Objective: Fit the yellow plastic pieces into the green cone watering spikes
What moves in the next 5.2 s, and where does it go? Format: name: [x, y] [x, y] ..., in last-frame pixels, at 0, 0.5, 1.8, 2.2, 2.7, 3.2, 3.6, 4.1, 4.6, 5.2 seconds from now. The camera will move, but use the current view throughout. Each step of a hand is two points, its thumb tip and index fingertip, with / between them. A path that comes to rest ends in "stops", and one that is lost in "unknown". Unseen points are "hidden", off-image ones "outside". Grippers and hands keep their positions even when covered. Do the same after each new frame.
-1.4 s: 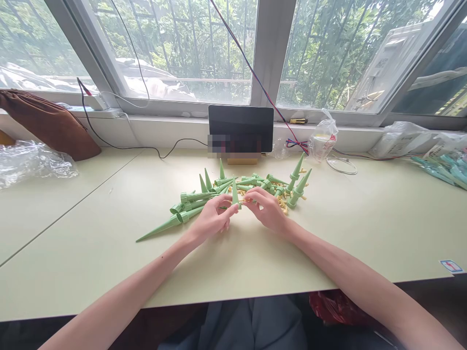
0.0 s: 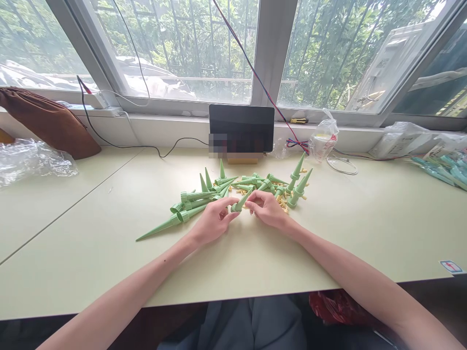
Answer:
left hand: [239, 212]/[241, 204] [240, 210]/[245, 202] [241, 206]/[247, 207] [240, 205]/[239, 218] [238, 202]/[237, 220] [237, 201]/[235, 223] [238, 200]/[232, 222] [246, 214]/[242, 204] [244, 211]/[241, 205] [244, 211]/[241, 204]
right hand: [244, 203]/[248, 206] [245, 198]/[250, 206] [249, 199]/[256, 211] [248, 200]/[255, 212] [247, 200]/[257, 212] [247, 201]/[258, 214] [247, 203]/[258, 215] [248, 199]/[259, 212] [247, 198]/[252, 209] [248, 198]/[249, 215]

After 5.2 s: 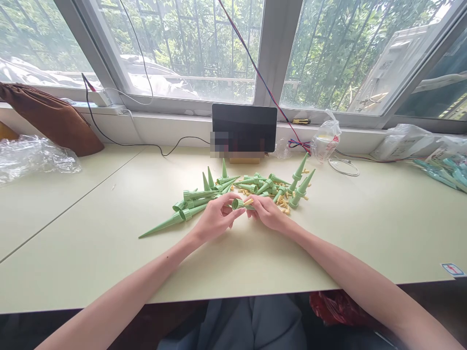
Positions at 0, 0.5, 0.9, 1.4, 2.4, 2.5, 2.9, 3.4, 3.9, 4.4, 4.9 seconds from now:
green cone watering spike: [242, 205] [243, 207] [244, 209] [247, 213] [250, 225] [250, 225] [251, 237] [249, 233] [245, 216] [245, 214] [243, 210]
small yellow plastic valve: [248, 202] [248, 202] [249, 204] [249, 206] [249, 215] [249, 216] [250, 224] [251, 221] [250, 215] [250, 210] [249, 205]
left hand: [246, 210]/[243, 204] [245, 211]/[245, 205] [245, 213]/[246, 205] [244, 215]/[245, 208] [245, 221]/[252, 218] [245, 223]/[252, 220] [247, 232]/[249, 234] [246, 228]/[249, 228] [242, 217]/[247, 209] [244, 216]/[246, 208] [246, 215]/[244, 207]
right hand: [250, 197]/[250, 215] [249, 199]/[253, 214] [249, 199]/[259, 214] [248, 201]/[252, 220] [247, 208]/[255, 225] [247, 209]/[254, 225] [245, 219]/[250, 225] [244, 217]/[249, 223] [244, 206]/[250, 222] [244, 202]/[252, 221] [247, 199]/[259, 216]

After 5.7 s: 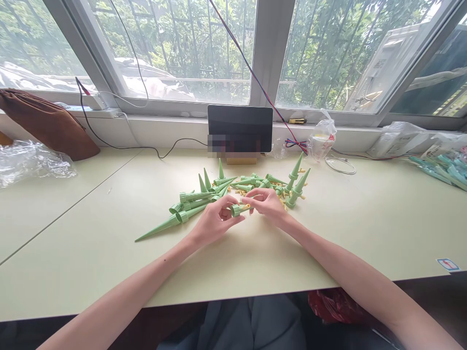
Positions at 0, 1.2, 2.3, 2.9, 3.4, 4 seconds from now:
right hand: [242, 200]/[245, 202] [242, 202]/[252, 185] [241, 198]/[244, 210] [242, 197]/[242, 205] [242, 197]/[244, 211] [242, 197]/[244, 205]

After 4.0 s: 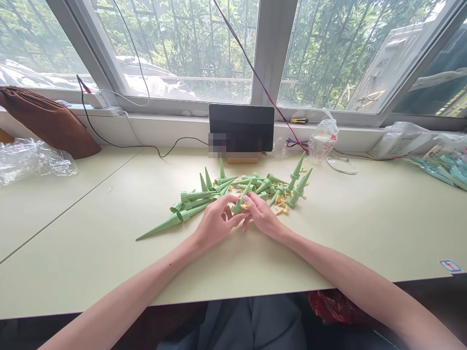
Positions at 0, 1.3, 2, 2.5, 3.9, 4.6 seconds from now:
left hand: [244, 214]/[241, 205] [247, 211]/[244, 203] [245, 210]/[246, 203] [244, 208]/[247, 202] [241, 201]/[246, 209] [242, 204]/[244, 216]
right hand: [243, 197]/[245, 205] [245, 199]/[233, 195] [243, 201]/[235, 198] [242, 201]/[244, 183] [245, 198]/[243, 197] [244, 199]/[246, 201]

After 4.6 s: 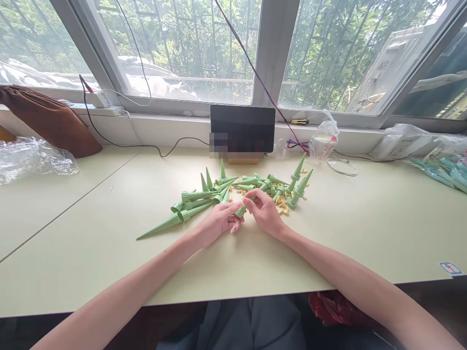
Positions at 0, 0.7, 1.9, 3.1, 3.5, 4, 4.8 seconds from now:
right hand: [244, 199]/[246, 201] [244, 198]/[246, 205] [244, 202]/[242, 194] [243, 202]/[241, 193] [244, 199]/[243, 199] [246, 196]/[244, 202] [248, 197]/[246, 188]

